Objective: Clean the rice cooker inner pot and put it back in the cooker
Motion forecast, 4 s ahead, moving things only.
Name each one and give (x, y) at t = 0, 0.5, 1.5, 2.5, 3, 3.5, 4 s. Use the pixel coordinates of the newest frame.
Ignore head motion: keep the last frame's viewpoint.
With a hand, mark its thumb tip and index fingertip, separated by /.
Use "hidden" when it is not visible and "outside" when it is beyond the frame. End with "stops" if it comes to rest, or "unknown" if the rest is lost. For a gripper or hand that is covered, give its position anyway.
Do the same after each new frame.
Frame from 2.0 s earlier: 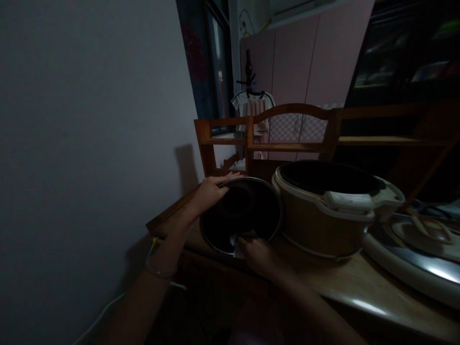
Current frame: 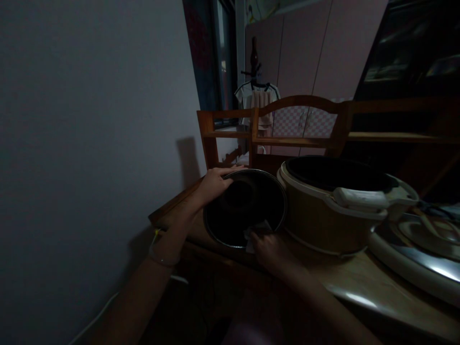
black rice cooker inner pot: (245, 208) (245, 209) (245, 207) (244, 206) (245, 206) (244, 206) (237, 203)
white cleaning wipe: (255, 235) (256, 233) (261, 231) (246, 238) (239, 238) stops
left hand: (235, 180)/(247, 166) (236, 179)/(247, 167) (234, 179)/(246, 166) (233, 178)/(244, 166) (234, 177)/(244, 165) (232, 177)/(242, 164) (225, 177)/(230, 164)
right hand: (260, 249)/(250, 236) (244, 248)/(237, 227) (249, 247)/(240, 226) (239, 247)/(228, 224) (239, 241)/(237, 229) (235, 251)/(234, 234) (246, 242)/(235, 234)

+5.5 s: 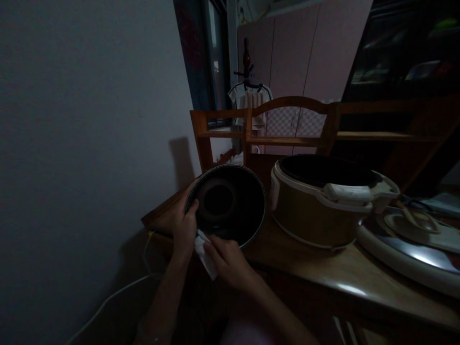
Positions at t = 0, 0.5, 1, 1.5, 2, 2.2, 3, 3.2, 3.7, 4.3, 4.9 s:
white cleaning wipe: (205, 252) (216, 250) (217, 250) (228, 249) (225, 247) (220, 246) (218, 246) (217, 246) (216, 246) (216, 247) (214, 241)
left hand: (199, 198)/(197, 184) (199, 191)/(198, 180) (205, 188)/(202, 178) (203, 193)/(199, 181) (204, 194)/(201, 182) (204, 195)/(202, 181) (204, 196)/(202, 183) (201, 196)/(200, 182) (201, 197)/(201, 184) stops
right hand: (207, 244)/(201, 246) (220, 246)/(217, 244) (222, 245)/(219, 243) (232, 243)/(226, 240) (230, 245)/(224, 240) (228, 245)/(222, 240) (225, 246)/(217, 240) (225, 247)/(216, 240) (222, 246)/(214, 241) (221, 245)/(212, 238) (220, 246)/(217, 239)

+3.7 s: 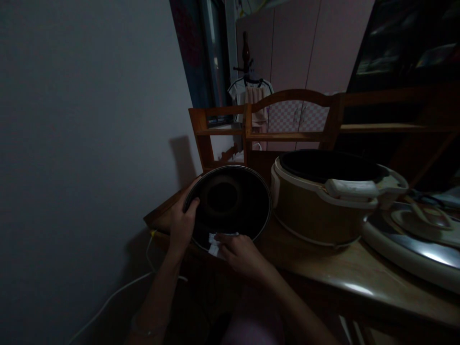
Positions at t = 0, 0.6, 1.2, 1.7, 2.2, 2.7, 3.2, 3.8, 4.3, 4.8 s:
white cleaning wipe: (216, 244) (216, 245) (214, 240) (217, 244) (216, 246) (217, 245) (218, 245) (204, 252) (232, 245) (244, 235)
left hand: (200, 196)/(199, 182) (201, 196)/(200, 181) (202, 197)/(200, 182) (204, 196)/(206, 178) (205, 195)/(206, 178) (207, 194)/(209, 177) (207, 195)/(210, 177) (210, 197)/(214, 179) (209, 196)/(214, 178) (213, 188)/(215, 171)
right hand: (222, 245)/(214, 239) (220, 243)/(212, 237) (220, 244)/(217, 238) (226, 238)/(217, 235) (221, 244)/(209, 238) (220, 242)/(220, 224) (222, 243)/(220, 218) (207, 241)/(199, 228) (233, 249)/(225, 242) (243, 242)/(238, 238)

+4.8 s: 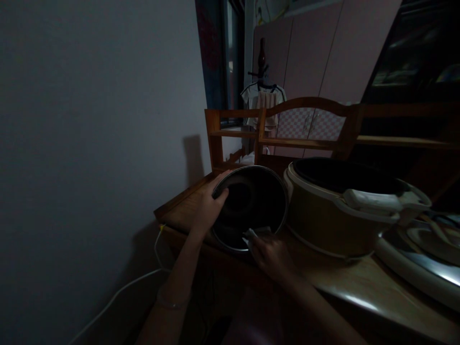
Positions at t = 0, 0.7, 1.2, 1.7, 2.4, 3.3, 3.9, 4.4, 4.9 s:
black rice cooker inner pot: (249, 208) (245, 202) (246, 202) (246, 202) (246, 202) (243, 205) (246, 205) (238, 215) (230, 204)
white cleaning wipe: (254, 238) (250, 235) (251, 235) (251, 233) (251, 232) (254, 234) (256, 235) (239, 252) (222, 238)
left hand: (228, 188)/(231, 172) (228, 181)/(227, 170) (229, 181)/(228, 171) (230, 179)/(231, 170) (230, 178)/(231, 170) (225, 187)/(221, 170) (223, 221)/(206, 209) (208, 212)/(199, 198) (205, 189)/(203, 179)
right hand: (252, 245)/(247, 240) (251, 244)/(245, 237) (253, 247)/(244, 233) (251, 247)/(245, 235) (252, 248)/(245, 235) (252, 250)/(246, 238) (253, 253)/(246, 236) (237, 264)/(231, 248) (218, 257)/(214, 235)

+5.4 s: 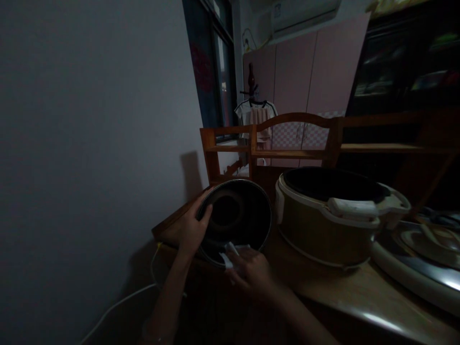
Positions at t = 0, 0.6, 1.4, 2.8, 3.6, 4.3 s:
black rice cooker inner pot: (234, 222) (234, 222) (235, 221) (238, 216) (240, 215) (240, 220)
white cleaning wipe: (231, 256) (243, 255) (222, 260) (260, 215) (227, 250) (239, 257)
left hand: (212, 204)/(211, 190) (211, 207)/(210, 193) (213, 205)/(213, 191) (219, 197)/(222, 184) (221, 196)/(225, 183) (220, 201)/(225, 187)
right hand: (229, 273)/(226, 249) (238, 258)/(238, 255) (218, 257)/(212, 259) (254, 227)/(256, 220) (227, 258)/(220, 250) (241, 280)/(235, 249)

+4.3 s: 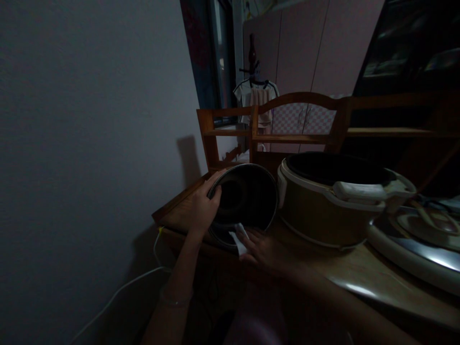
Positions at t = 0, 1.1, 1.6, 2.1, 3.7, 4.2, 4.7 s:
black rice cooker inner pot: (242, 204) (231, 206) (234, 206) stops
white cleaning wipe: (240, 240) (230, 242) (238, 189) hidden (234, 225) (247, 220) (257, 205)
left hand: (221, 186)/(226, 171) (213, 179)/(220, 165) (217, 178)/(227, 165) (218, 182)/(233, 165) (220, 180)/(230, 167) stops
right hand: (242, 260)/(236, 232) (232, 251)/(233, 256) (238, 203)/(236, 196) unknown

